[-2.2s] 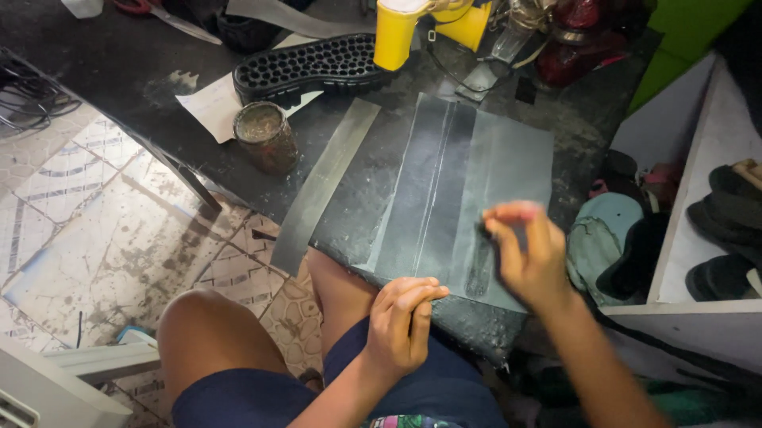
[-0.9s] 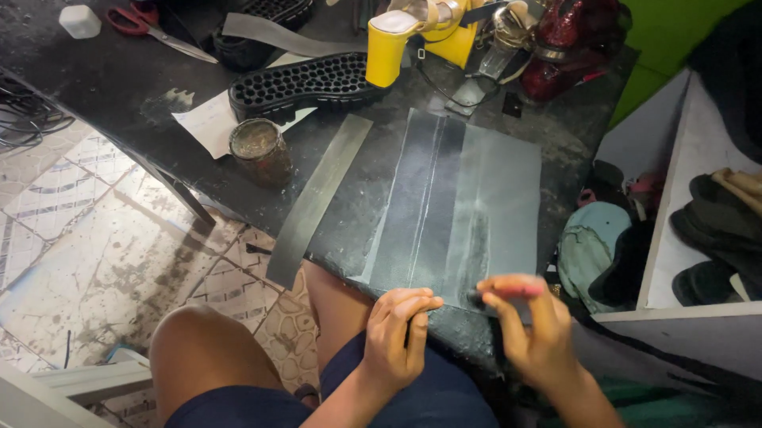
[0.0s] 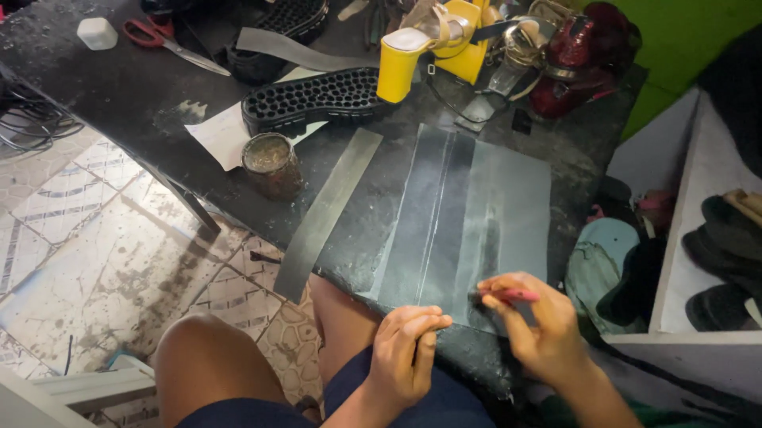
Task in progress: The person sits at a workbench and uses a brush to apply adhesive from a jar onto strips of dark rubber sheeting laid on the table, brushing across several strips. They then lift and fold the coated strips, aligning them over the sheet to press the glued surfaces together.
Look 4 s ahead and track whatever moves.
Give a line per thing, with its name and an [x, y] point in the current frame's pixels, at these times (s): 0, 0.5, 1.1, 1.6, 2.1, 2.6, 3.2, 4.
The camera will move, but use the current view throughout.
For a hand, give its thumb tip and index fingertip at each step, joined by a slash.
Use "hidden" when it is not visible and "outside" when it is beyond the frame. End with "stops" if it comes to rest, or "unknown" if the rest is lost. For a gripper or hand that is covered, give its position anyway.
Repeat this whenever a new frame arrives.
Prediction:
red-handled brush: [502, 294] [523, 194] [501, 217] [505, 312] [509, 166] [658, 50] [318, 60] [259, 124]
round glue-stained jar lid: [267, 152] [267, 152] [267, 152] [267, 152] [267, 152] [267, 152] [264, 142] [242, 125]
left hand: [430, 329]/[436, 319] [432, 331]/[439, 323] [430, 330]/[438, 321] [429, 330]/[438, 321] [427, 329]/[434, 319] [359, 304]/[355, 280] [285, 152]/[267, 122] [225, 103]/[247, 126]
right hand: [490, 299]/[492, 287] [501, 204]/[510, 198] [488, 224]/[493, 221] [492, 319]/[495, 307] [490, 175]/[497, 171] [601, 69]/[656, 41] [318, 39]/[328, 40] [257, 143]/[273, 130]

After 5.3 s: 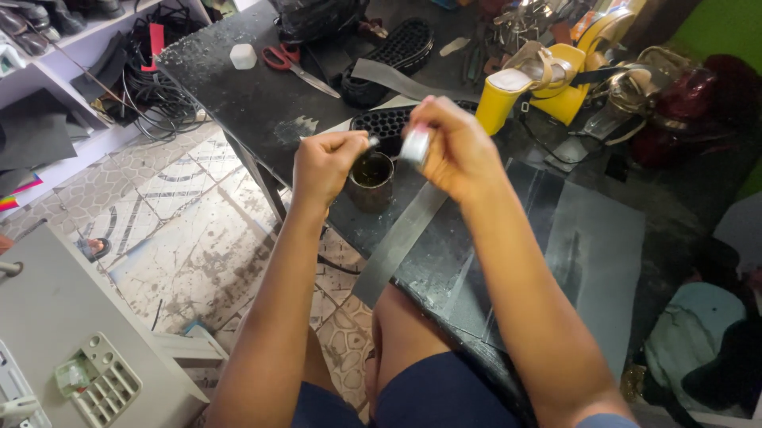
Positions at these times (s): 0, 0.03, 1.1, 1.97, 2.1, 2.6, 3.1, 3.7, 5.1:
red-handled brush: [418, 138] [425, 125] [622, 225] [610, 252] [615, 217] [611, 178] [646, 185] [694, 166] [671, 201]
round glue-stained jar lid: [364, 143] [366, 144] [382, 166] stops
left hand: [361, 135]/[364, 132] [364, 138]/[365, 133] [569, 418]/[573, 389] [558, 397]/[563, 387] [558, 398]/[564, 388] [559, 395]/[562, 386] [557, 395]/[561, 388] [556, 397]/[556, 389] [552, 390]/[552, 386]
right hand: [420, 109]/[427, 111] [434, 99]/[438, 102] [607, 233]/[609, 227] [595, 263]/[598, 257] [602, 226]/[606, 222] [598, 189]/[601, 185] [621, 198]/[625, 194] [664, 167]/[672, 163] [634, 211]/[645, 200]

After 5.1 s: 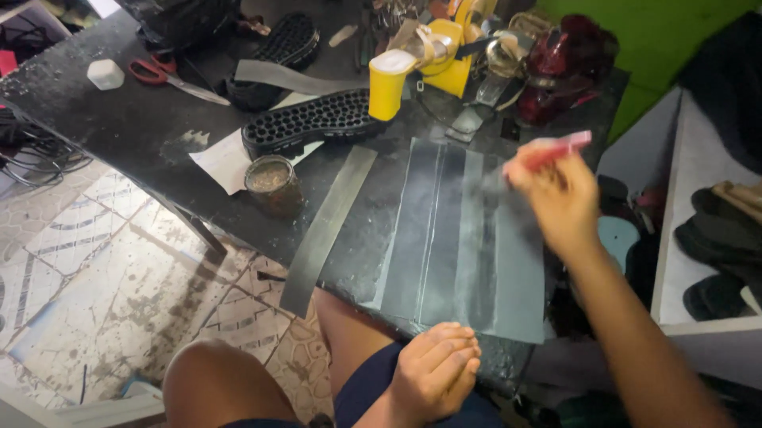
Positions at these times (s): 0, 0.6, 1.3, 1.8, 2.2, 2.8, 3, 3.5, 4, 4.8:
red-handled brush: [542, 157] [501, 196] [530, 313] [508, 199] [583, 86] [498, 306] [486, 291] [496, 287] [624, 243] [536, 281]
left hand: [476, 356]/[474, 353] [477, 355]/[476, 352] [475, 354]/[476, 352] [474, 354]/[474, 352] [463, 366]/[469, 352] [439, 354]/[441, 335] [439, 348]/[442, 334] [434, 345]/[439, 334] [413, 348]/[415, 325] [299, 317]/[285, 276]
right hand: [515, 172]/[522, 160] [490, 204]/[492, 201] [511, 319]/[510, 309] [495, 209]/[502, 205] [560, 91]/[571, 84] [489, 316]/[492, 307] [477, 304]/[482, 296] [488, 289]/[498, 282] [624, 239]/[620, 237] [520, 272]/[526, 261]

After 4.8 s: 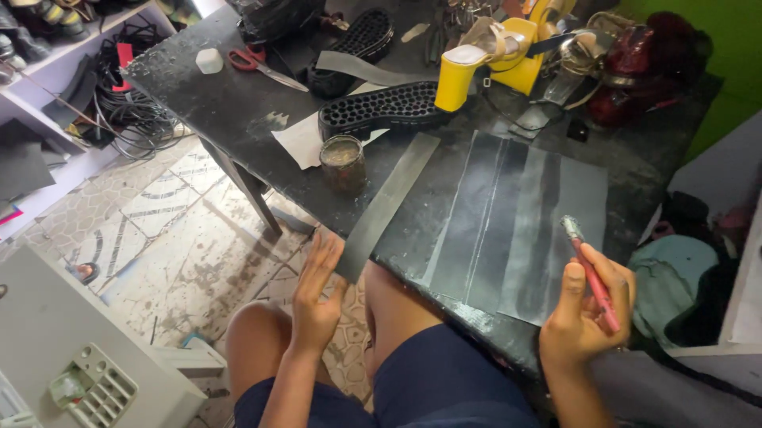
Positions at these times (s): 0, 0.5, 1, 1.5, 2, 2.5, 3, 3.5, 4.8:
red-handled brush: [589, 273] [612, 275] [617, 274] [626, 272] [624, 270] [616, 273] [439, 100] [341, 132] [338, 133]
round glue-stained jar lid: [341, 151] [341, 151] [341, 151] [341, 151] [341, 151] [341, 144] [341, 137] [326, 127] [323, 132]
left hand: [350, 284]/[343, 243] [327, 282]/[336, 244] [539, 246]/[516, 194] [543, 206]/[506, 143] [517, 202]/[507, 146] [375, 148]/[384, 133] [348, 149]/[339, 128] [321, 123]/[328, 131] [315, 123]/[328, 134]
right hand: [573, 263]/[581, 252] [596, 269]/[607, 255] [609, 269]/[615, 255] [618, 269]/[621, 255] [611, 266]/[623, 251] [599, 262]/[609, 259] [442, 91]/[442, 93] [334, 133]/[345, 130] [334, 144]/[343, 136]

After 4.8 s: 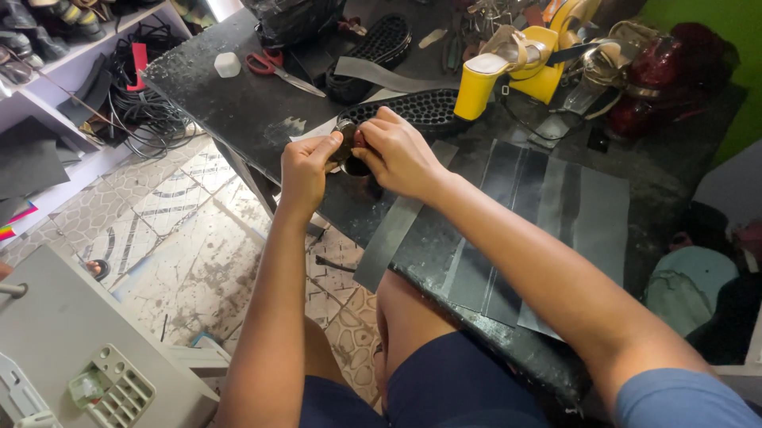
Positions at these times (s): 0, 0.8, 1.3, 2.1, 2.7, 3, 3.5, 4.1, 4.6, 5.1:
red-handled brush: [360, 143] [407, 142] [514, 150] [678, 250] [637, 306] [626, 323] [611, 332] [616, 337] [617, 338] [636, 290]
round glue-stained jar lid: [342, 140] [348, 134] [351, 137] [359, 160] [369, 160] stops
left hand: [336, 131]/[348, 143] [344, 136]/[349, 140] [359, 145]/[352, 142] [372, 189]/[361, 143] [556, 357]/[558, 340] [544, 360]/[552, 342] [537, 357]/[546, 341] stops
right hand: [355, 154]/[365, 147] [414, 117]/[424, 126] [528, 130]/[526, 146] [711, 247]/[693, 251] [614, 314]/[613, 302] [605, 329]/[608, 323] [592, 339]/[596, 335] [596, 341]/[598, 336] [597, 341]/[600, 338] [610, 297]/[608, 294]

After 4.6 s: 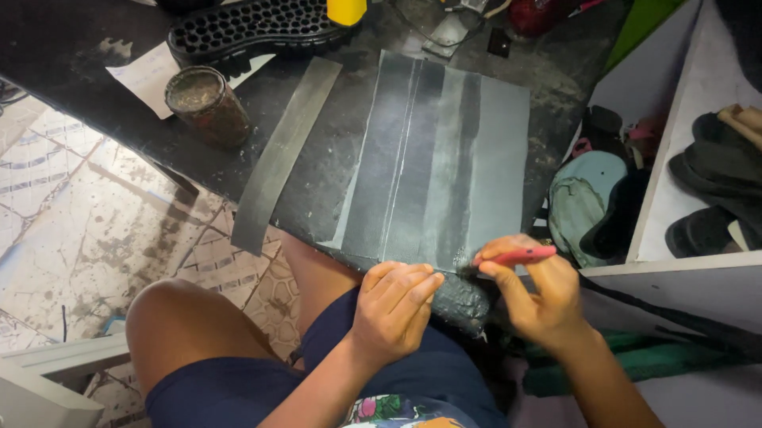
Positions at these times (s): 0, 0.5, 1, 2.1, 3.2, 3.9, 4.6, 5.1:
red-handled brush: [507, 258] [527, 204] [502, 256] [505, 170] [508, 163] [633, 10] outside outside
round glue-stained jar lid: [194, 90] [194, 90] [194, 90] [194, 90] [194, 90] [194, 90] [194, 90] [179, 45]
left hand: [430, 293]/[438, 275] [429, 292]/[438, 275] [430, 291]/[438, 272] [426, 290]/[435, 275] [426, 291]/[436, 274] [430, 308]/[434, 285] [171, 100]/[109, 61] [154, 41]/[169, 39]
right hand: [489, 264]/[491, 261] [503, 215]/[501, 212] [483, 260]/[484, 251] [489, 179]/[489, 176] [487, 174]/[491, 168] [592, 15]/outside outside outside

